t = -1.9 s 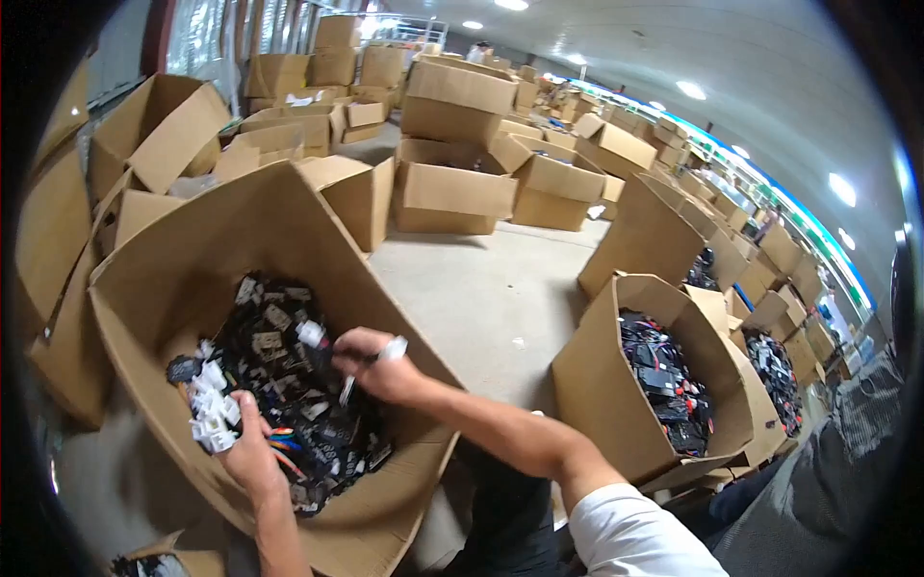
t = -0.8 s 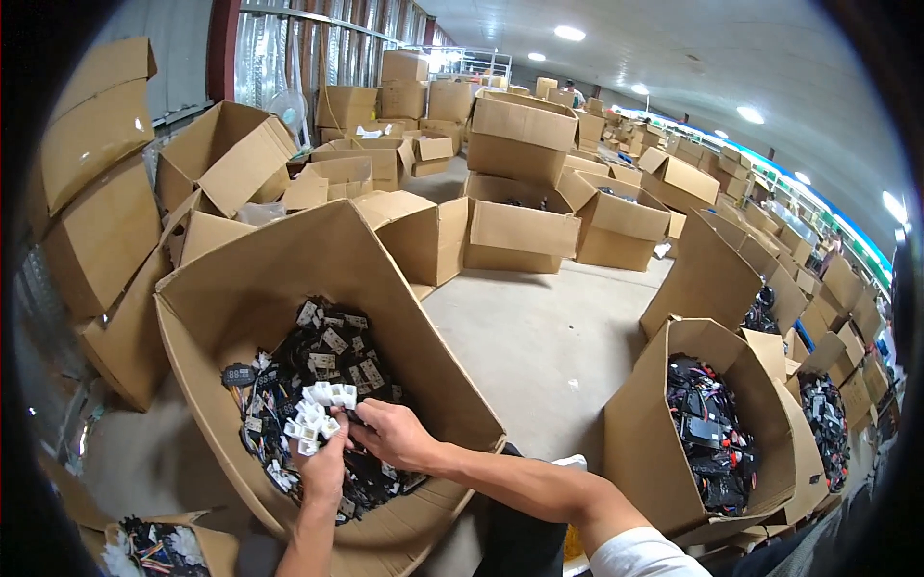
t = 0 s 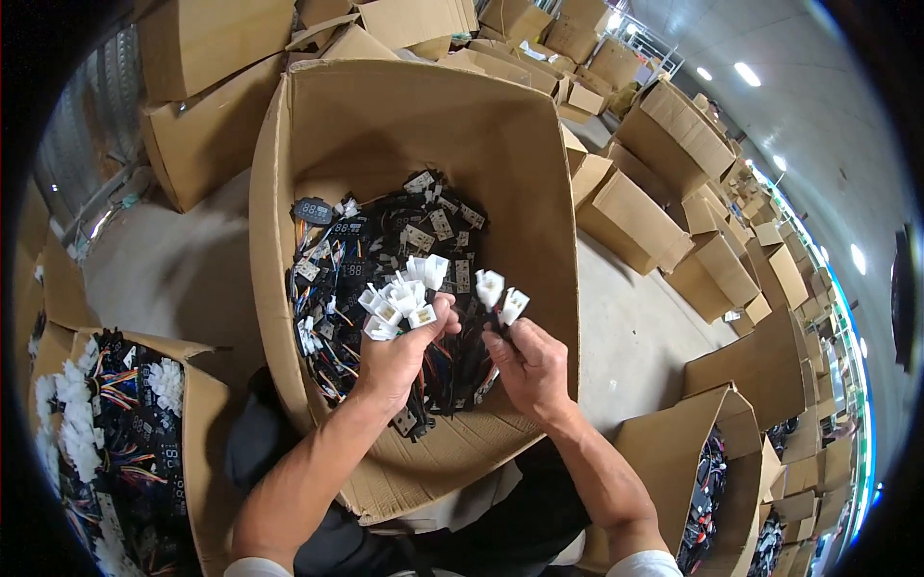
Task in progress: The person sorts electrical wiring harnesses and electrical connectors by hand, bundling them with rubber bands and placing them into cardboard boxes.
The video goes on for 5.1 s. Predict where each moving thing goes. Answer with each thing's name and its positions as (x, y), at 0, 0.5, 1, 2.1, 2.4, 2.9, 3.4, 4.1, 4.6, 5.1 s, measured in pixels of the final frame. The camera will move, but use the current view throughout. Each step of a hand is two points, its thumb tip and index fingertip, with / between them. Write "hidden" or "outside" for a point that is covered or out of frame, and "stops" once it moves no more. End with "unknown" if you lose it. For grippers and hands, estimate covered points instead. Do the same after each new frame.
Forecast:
bundle of wiring harnesses with white connectors: (401, 306) (431, 316) (430, 313) (453, 368) (452, 381) (450, 390) (455, 389) (340, 273) (299, 258) (312, 256)
wiring harness with white connectors: (495, 320) (468, 313) (459, 349) hidden hidden hidden hidden hidden hidden hidden
left hand: (445, 305)/(444, 293) (472, 321)/(478, 302) (455, 318)/(459, 318) (473, 379)/(480, 361) (456, 388)/(468, 365) (467, 400)/(473, 387) (468, 396)/(470, 385) (383, 265)/(382, 253) (343, 245)/(335, 230) unknown
right hand: (489, 336)/(501, 338) (462, 343)/(475, 351) (480, 349)/(488, 331) (500, 372)/(518, 328) (504, 383)/(508, 349) (487, 398)/(485, 364) (471, 410)/(482, 366) (502, 329)/(511, 306) (438, 373)/(437, 367) (419, 377)/(421, 375)

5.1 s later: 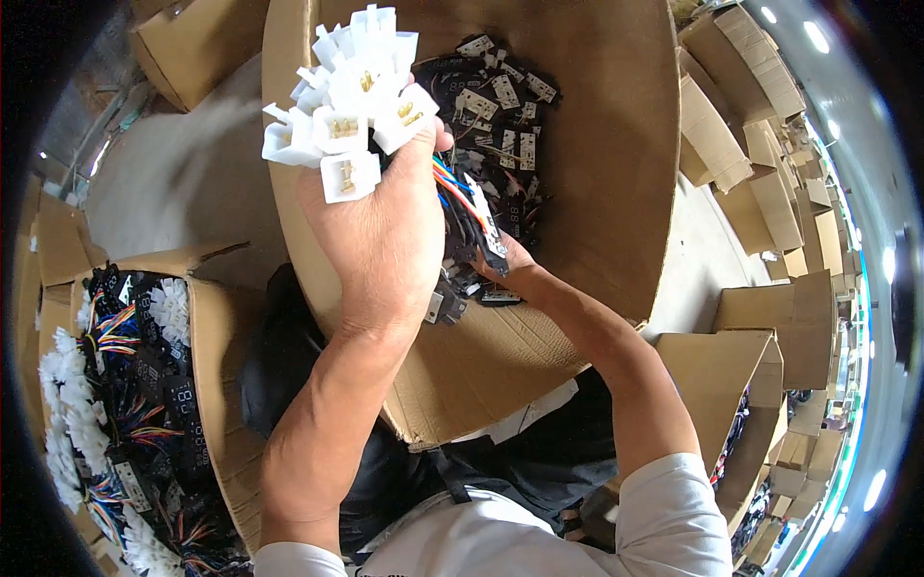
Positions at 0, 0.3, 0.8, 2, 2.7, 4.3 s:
bundle of wiring harnesses with white connectors: (387, 97) (397, 98) (481, 140) (518, 175) (519, 193) (579, 231)
wiring harness with black display: hidden hidden (613, 194) (567, 185) hidden hidden
right hand: (478, 261)/(481, 258) (511, 243)/(508, 237) (605, 205)/(608, 208) (567, 211)/(574, 193) (555, 234)/(570, 189) (548, 269)/(626, 172)

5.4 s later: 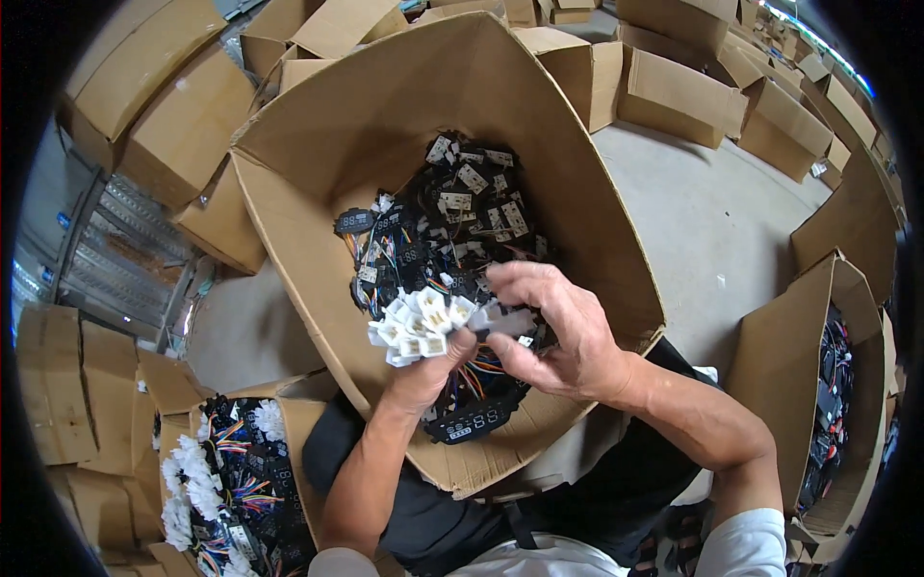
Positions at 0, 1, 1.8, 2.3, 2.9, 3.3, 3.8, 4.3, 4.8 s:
bundle of wiring harnesses with white connectors: (430, 329) (455, 351) (459, 351) (454, 355) (297, 295) (277, 308) (297, 313) (319, 309) (382, 267)
wiring harness with white connectors: hidden hidden hidden hidden hidden hidden hidden (528, 272) (534, 235)
left hand: (467, 328)/(464, 312) (486, 355)/(488, 329) (490, 356)/(495, 335) (490, 359)/(491, 331) (330, 263)/(335, 257) (302, 277)/(307, 279) (323, 290)/(336, 293) (355, 288)/(346, 283) (411, 267)/(395, 249)
right hand: (496, 332)/(502, 287) (524, 359)/(490, 334) (506, 380)/(467, 368) (500, 386)/(468, 370) (538, 296)/(531, 276) (559, 326)/(563, 325) (541, 286)/(532, 271) (532, 276)/(539, 267) (535, 240)/(551, 240)

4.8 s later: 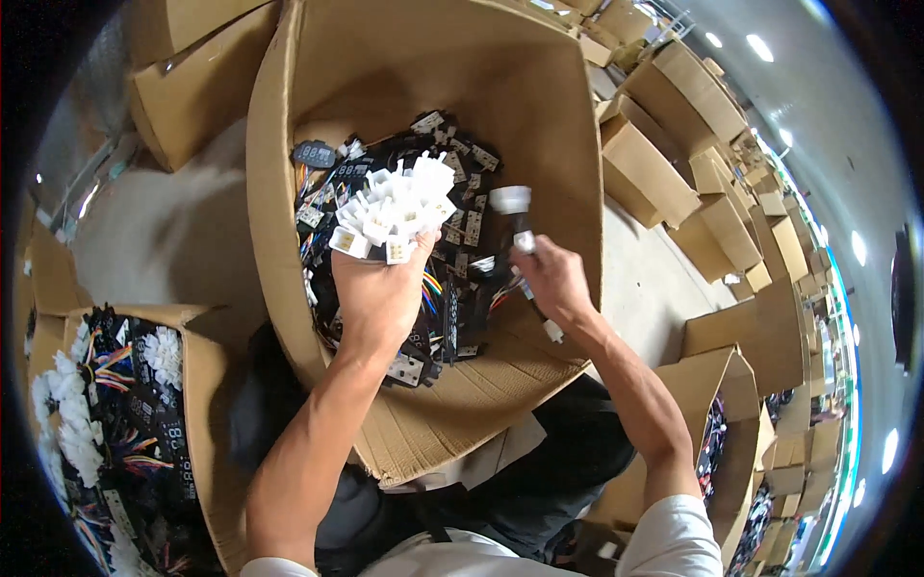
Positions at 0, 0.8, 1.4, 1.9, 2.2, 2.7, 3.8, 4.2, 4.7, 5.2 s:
bundle of wiring harnesses with white connectors: (396, 216) (422, 216) (460, 236) (379, 204) (368, 211) (386, 205) (520, 315) (530, 341) (499, 364) (495, 321)
wiring harness with white connectors: (521, 245) (526, 289) hidden hidden hidden hidden hidden hidden hidden hidden
wiring harness with white connectors: hidden hidden hidden hidden hidden hidden hidden hidden (371, 230) (455, 165)
left hand: (431, 230)/(419, 204) (469, 237)/(467, 216) (474, 261)/(471, 240) (414, 219)/(408, 210) (395, 225)/(384, 213) (416, 220)/(411, 201) (533, 349)/(536, 317) (525, 376)/(537, 333) (490, 384)/(495, 342) (504, 348)/(509, 312)
right hand: (522, 251)/(533, 256) (527, 271)/(539, 274) (533, 250)/(518, 244) (491, 317)/(494, 295) (488, 313)/(485, 300) (485, 319)/(482, 314) (572, 284)/(536, 259) (437, 226)/(443, 236) (396, 233)/(386, 224) (435, 180)/(442, 188)

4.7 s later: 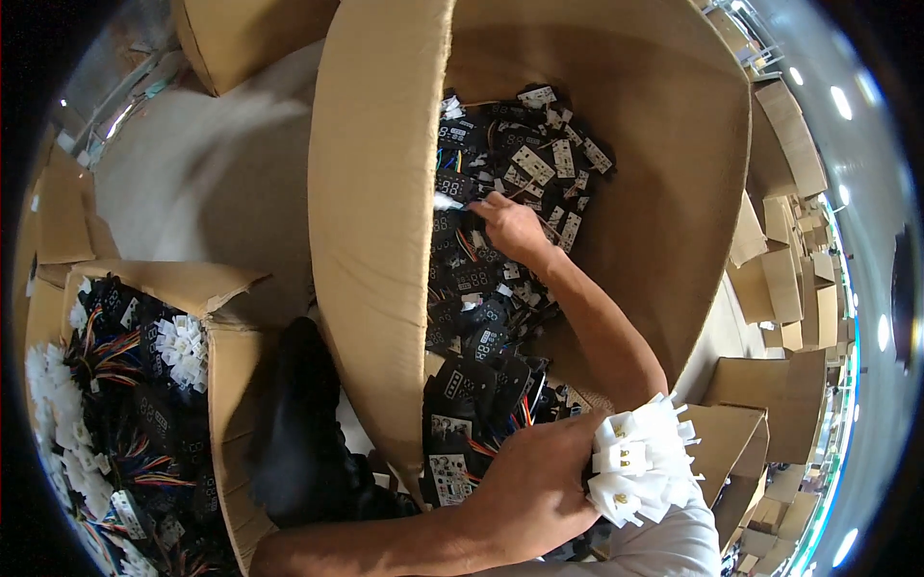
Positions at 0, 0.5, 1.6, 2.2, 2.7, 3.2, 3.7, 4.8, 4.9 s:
bundle of wiring harnesses with white connectors: (635, 462) (647, 418) (630, 333) (621, 377) (629, 343) (617, 362) (595, 307) (564, 350) (570, 354)
wiring harness with white connectors: (465, 206) (596, 170) (677, 359) hidden hidden hidden hidden hidden hidden
left hand: (623, 483)/(634, 434) (644, 446)/(664, 413) (650, 359)/(656, 319) (619, 375)/(639, 340) (626, 370)/(635, 326) (599, 378)/(614, 330) (568, 319)/(556, 253) (594, 310)/(569, 336) (599, 314)/(574, 342)
right hand: (494, 217)/(484, 204) (571, 182)/(573, 191) (671, 374)/(659, 358) (688, 388)/(696, 337) (614, 435)/(638, 319) (615, 427)/(646, 370) (613, 409)/(631, 355) (558, 455)/(557, 456) (561, 461)/(559, 463)

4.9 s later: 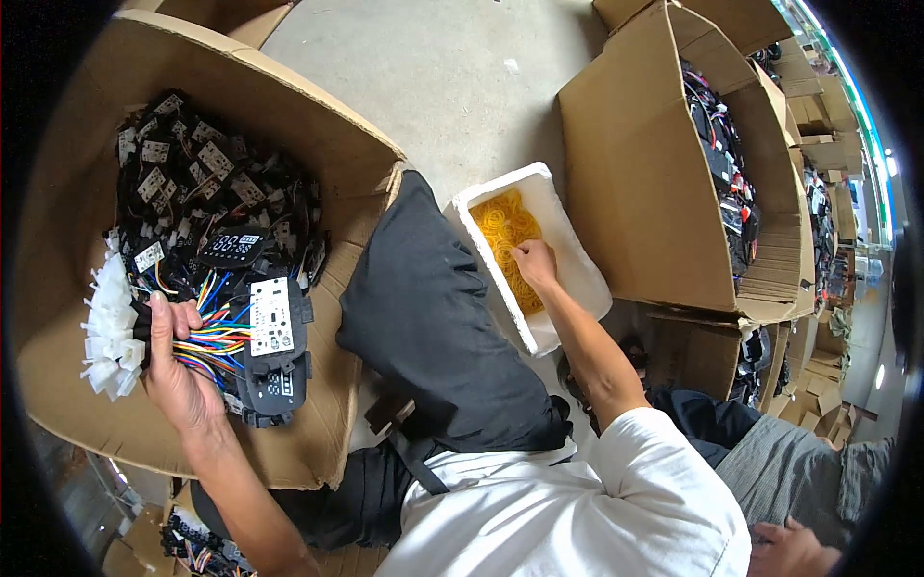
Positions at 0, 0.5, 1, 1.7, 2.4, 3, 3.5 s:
bundle of wiring harnesses with white connectors: (180, 335) (159, 323) (105, 350) (158, 351) (128, 348) (111, 347) (142, 354)
yellow rubber band: (510, 245) (556, 116) (129, 300) (145, 293) (164, 286) (118, 337) (122, 269)
left hand: (148, 299)/(169, 330) (168, 301)/(165, 286) (121, 347)/(117, 330) (171, 338)/(151, 309) (152, 364)/(134, 317) (104, 329)/(114, 322) (157, 364)/(131, 343)
right hand: (512, 250)/(516, 252) (564, 131)/(560, 137) (151, 281)/(157, 264) (39, 229)/(83, 267) (190, 238)/(214, 216) (62, 161)/(80, 317) unknown

